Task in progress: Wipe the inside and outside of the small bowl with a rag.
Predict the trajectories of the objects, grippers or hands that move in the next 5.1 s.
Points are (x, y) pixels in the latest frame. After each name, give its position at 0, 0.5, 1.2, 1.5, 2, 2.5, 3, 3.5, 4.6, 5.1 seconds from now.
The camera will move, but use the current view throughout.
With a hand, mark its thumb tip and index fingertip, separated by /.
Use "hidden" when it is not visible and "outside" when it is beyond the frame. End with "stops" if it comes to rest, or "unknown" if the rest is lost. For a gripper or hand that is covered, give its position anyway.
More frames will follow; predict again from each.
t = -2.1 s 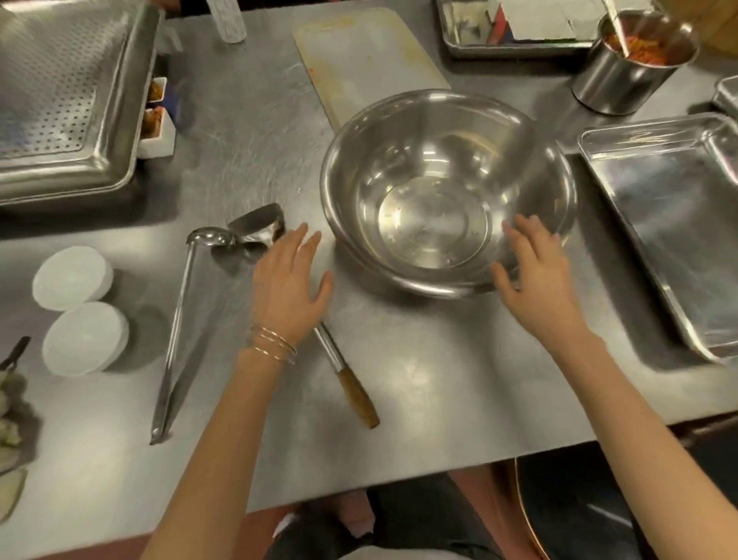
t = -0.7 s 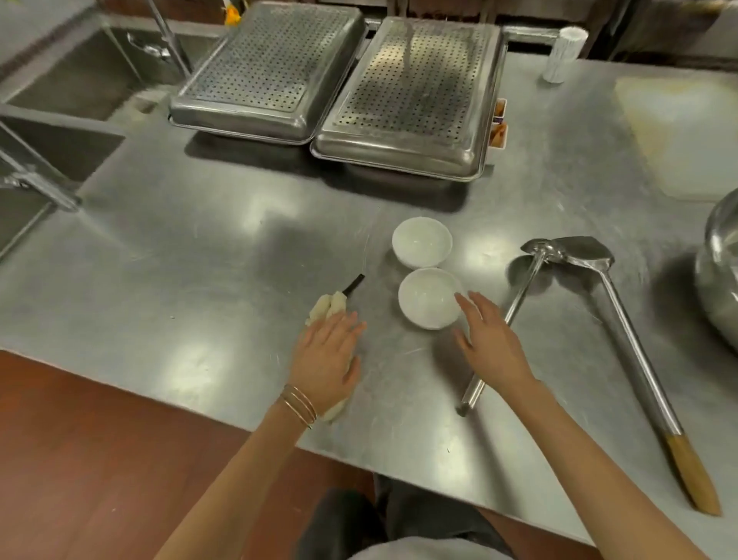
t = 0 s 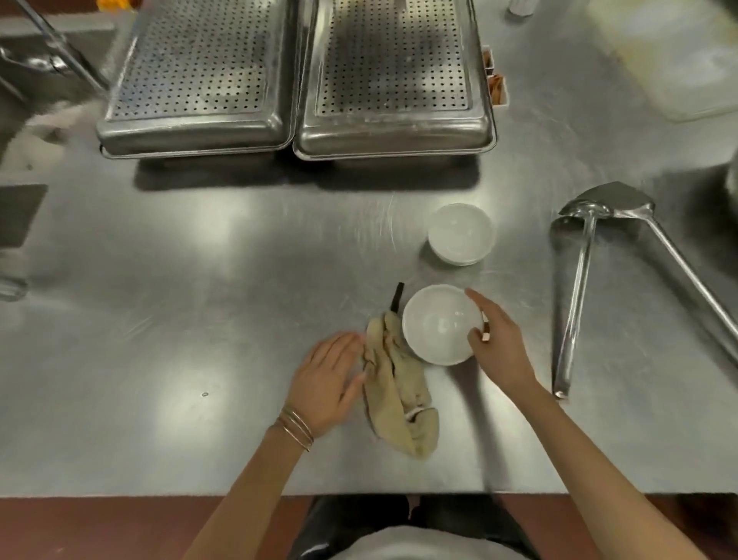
small white bowl: (442, 324) (315, 370) (316, 364) (312, 357) (329, 366) (324, 373) (321, 374) (317, 367) (323, 359) (329, 363)
beige rag with black loop: (398, 387) (398, 387) (394, 383) (399, 391) (363, 403) (366, 410) (375, 394) (359, 403) (354, 401) (362, 398)
left hand: (364, 367)/(360, 339) (294, 382)/(291, 356) (287, 381)/(282, 349) (284, 370)/(278, 345) (304, 375)/(302, 337) (302, 387)/(297, 345) (296, 382)/(295, 343) (289, 372)/(292, 331) (295, 357)/(292, 320) (301, 369)/(309, 319)
right hand: (476, 332)/(469, 288) (344, 369)/(336, 334) (395, 335)/(398, 314) (407, 351)/(409, 341) (325, 359)/(338, 340) (332, 362)/(338, 347) (344, 399)/(334, 400) (304, 385)/(301, 384) (322, 363)/(342, 306) (334, 349)/(332, 300)

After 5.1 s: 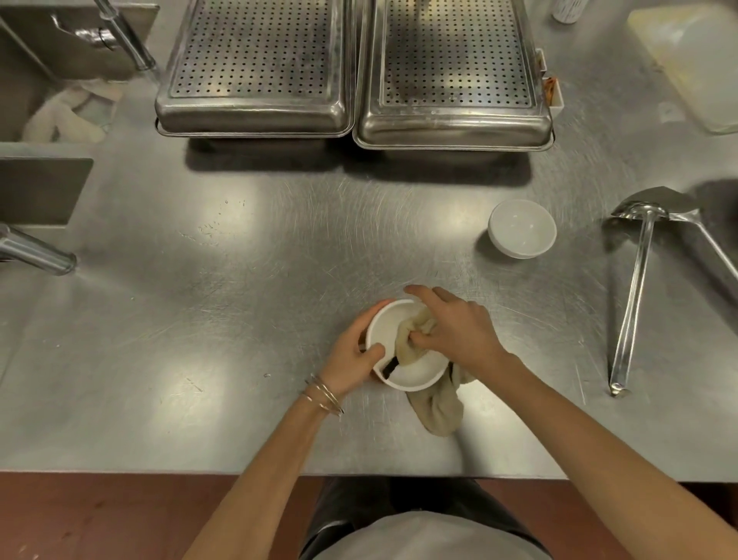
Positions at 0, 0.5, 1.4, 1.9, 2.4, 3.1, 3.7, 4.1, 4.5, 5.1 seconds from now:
small white bowl: (408, 345) (400, 334) (412, 345) (410, 335) (399, 328) (417, 343) (436, 338) (425, 358) (412, 346) (416, 335)
beige rag with black loop: (436, 381) (438, 383) (446, 386) (447, 380) (453, 359) (451, 372) (448, 377) (450, 384) (448, 380) (446, 377)
left hand: (387, 349)/(394, 301) (386, 352)/(380, 302) (389, 337)/(376, 289) (411, 371)/(404, 366) (402, 342)/(393, 337) (410, 355)/(409, 343) (418, 369)/(408, 352) (421, 353)/(427, 339) (417, 348)/(419, 329) (408, 355)/(408, 327)
right hand: (410, 332)/(407, 285) (399, 340)/(416, 295) (429, 324)/(428, 303) (427, 324)/(418, 309) (470, 295)/(465, 282) (430, 292)/(415, 292) (460, 283)/(442, 295) (436, 308)/(422, 316) (429, 303)/(410, 293) (435, 292)/(421, 293)

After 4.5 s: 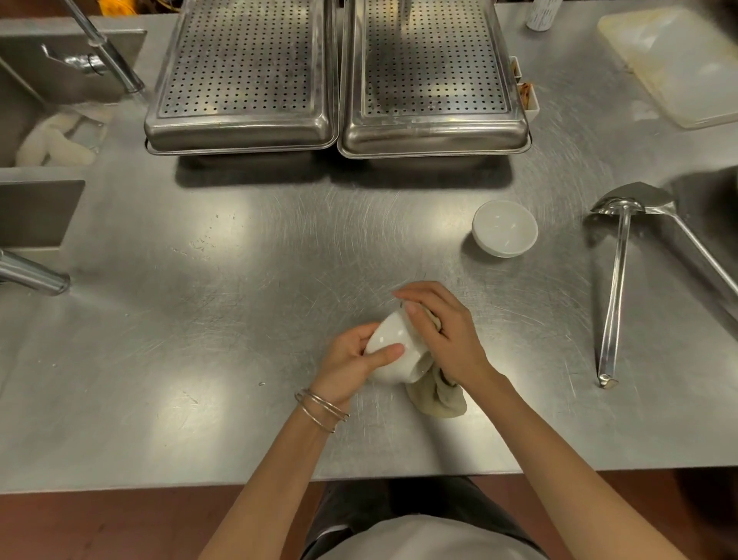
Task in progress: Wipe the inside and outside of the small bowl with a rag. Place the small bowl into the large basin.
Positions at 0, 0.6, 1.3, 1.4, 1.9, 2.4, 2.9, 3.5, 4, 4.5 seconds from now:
small white bowl: (399, 346) (401, 335) (398, 311) (398, 313) (391, 330) (390, 320) (408, 323) (582, 376) outside outside
beige rag with black loop: (437, 379) (436, 376) (427, 369) (426, 368) (424, 365) (437, 359) (436, 347) stops
left hand: (403, 348)/(406, 329) (393, 354)/(394, 328) (387, 300)/(390, 294) (387, 306)/(390, 295) (381, 315)/(391, 304) (392, 347)/(392, 329) (372, 351)/(364, 297) (493, 375)/(480, 332) outside outside
right hand: (412, 303)/(394, 295) (420, 293)/(405, 295) (446, 299)/(432, 285) (454, 294)/(447, 272) (439, 294)/(428, 275) (439, 287)/(427, 294) (438, 324)/(429, 293) (629, 382)/(624, 351) outside outside

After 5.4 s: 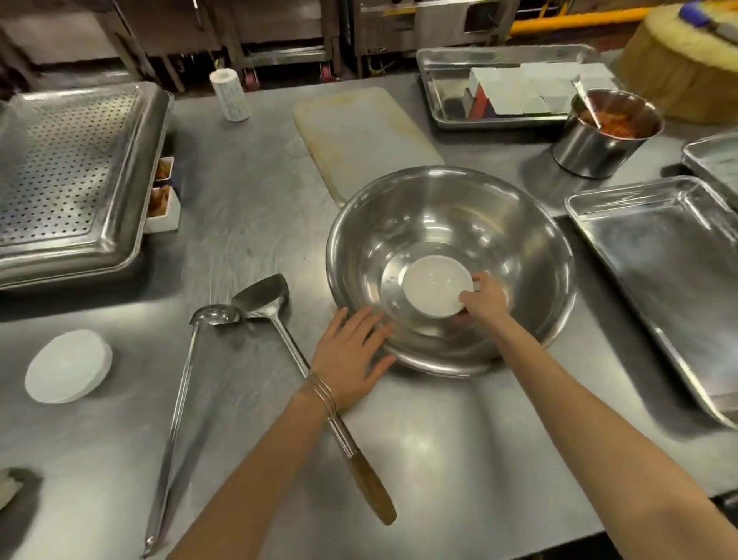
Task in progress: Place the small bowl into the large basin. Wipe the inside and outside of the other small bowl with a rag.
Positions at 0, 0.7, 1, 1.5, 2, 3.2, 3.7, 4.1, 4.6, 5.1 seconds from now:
small white bowl: (68, 366) (68, 366) (68, 366) (68, 366) (68, 366) outside outside outside outside outside
beige rag with black loop: (8, 487) (8, 487) (8, 487) (8, 487) (8, 487) (8, 487) (8, 487) outside outside outside
left hand: (393, 351)/(383, 333) (365, 352)/(360, 322) (281, 402)/(282, 363) outside/(6, 505) outside outside outside outside outside outside
right hand: (463, 299)/(467, 281) (450, 273)/(458, 246) (373, 353)/(375, 314) (146, 496)/(142, 448) (89, 483)/(83, 440) outside outside outside outside outside

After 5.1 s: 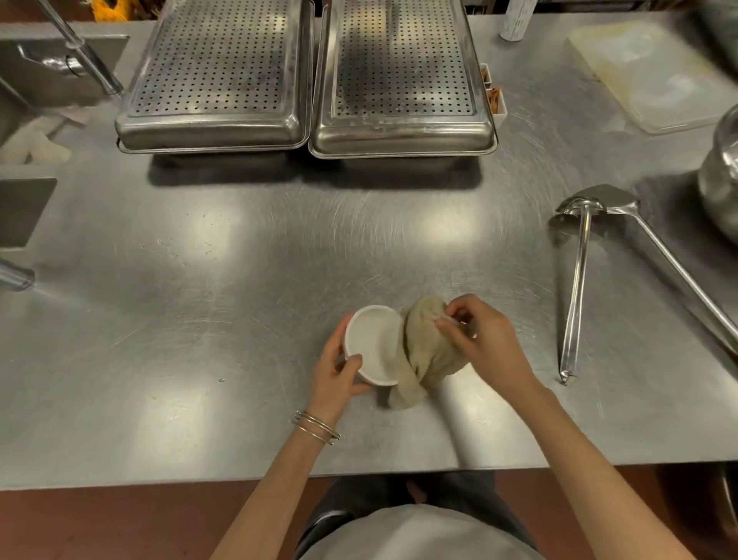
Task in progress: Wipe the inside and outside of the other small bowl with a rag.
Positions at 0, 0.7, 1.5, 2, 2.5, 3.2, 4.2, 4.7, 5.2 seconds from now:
small white bowl: (379, 345) (401, 340) (407, 349) (405, 324) (410, 329) (413, 344) (414, 333) (407, 346) (400, 329)
beige rag with black loop: (428, 346) (419, 344) (431, 358) (423, 360) (429, 361) (434, 371) (432, 363) (424, 369) (425, 364)
left hand: (360, 357)/(354, 316) (376, 353)/(374, 306) (379, 353)/(386, 310) (391, 350)/(376, 297) (385, 332)/(396, 282) (388, 345)/(405, 293) (395, 345)/(397, 290) (391, 354)/(400, 303) (390, 356)/(377, 307)
right hand: (437, 322)/(446, 316) (406, 351)/(403, 326) (404, 339)/(414, 289) (402, 332)/(431, 302) (412, 322)/(430, 277) (413, 339)/(426, 286) (422, 328)/(433, 281) (412, 345)/(415, 276) (410, 336)/(438, 298)

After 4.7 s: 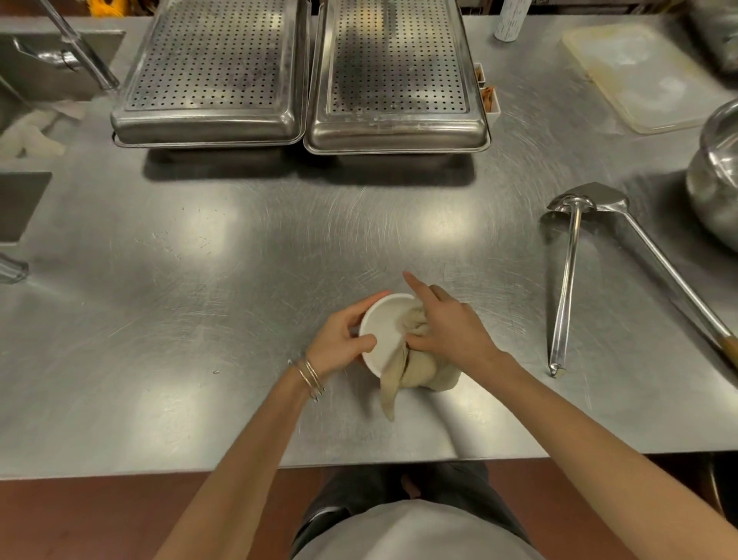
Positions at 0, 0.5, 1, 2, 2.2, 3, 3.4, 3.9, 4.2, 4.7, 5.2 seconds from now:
small white bowl: (398, 336) (392, 320) (394, 331) (408, 342) (410, 333) (446, 347) (484, 344) (484, 349) (477, 353) (484, 351) (502, 331)
beige rag with black loop: (415, 360) (417, 356) (406, 353) (422, 363) (427, 351) (461, 301) (442, 348) (444, 347) (439, 345) (442, 347) (449, 354)
left hand: (383, 344)/(392, 294) (382, 347)/(369, 299) (378, 346)/(372, 301) (387, 355)/(391, 308) (387, 345)/(394, 296) (419, 343)/(417, 306) (441, 382)/(436, 339) (432, 359)/(435, 340) (429, 356)/(428, 339) (432, 362)/(433, 341) (432, 318)/(428, 296)
right hand: (403, 336)/(407, 268) (402, 328)/(430, 291) (382, 334)/(384, 316) (410, 338)/(406, 316) (423, 330)/(422, 306) (472, 349)/(462, 323) (520, 349)/(513, 318) (513, 334)/(490, 313) (489, 337)/(486, 311) (517, 339)/(498, 301) (521, 345)/(519, 325)

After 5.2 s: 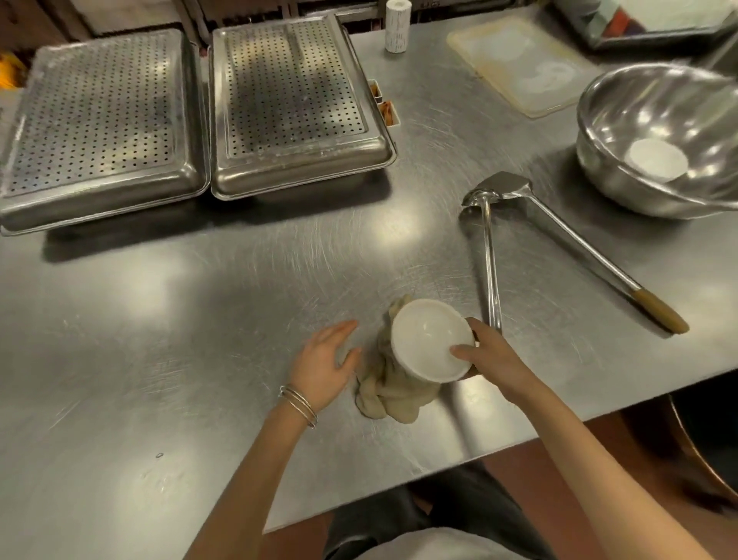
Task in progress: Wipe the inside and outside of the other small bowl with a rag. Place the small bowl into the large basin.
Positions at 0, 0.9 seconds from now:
small white bowl: (432, 339) outside
left hand: (361, 346)/(357, 323) (697, 346)/(661, 300)
right hand: (452, 350)/(447, 330) outside

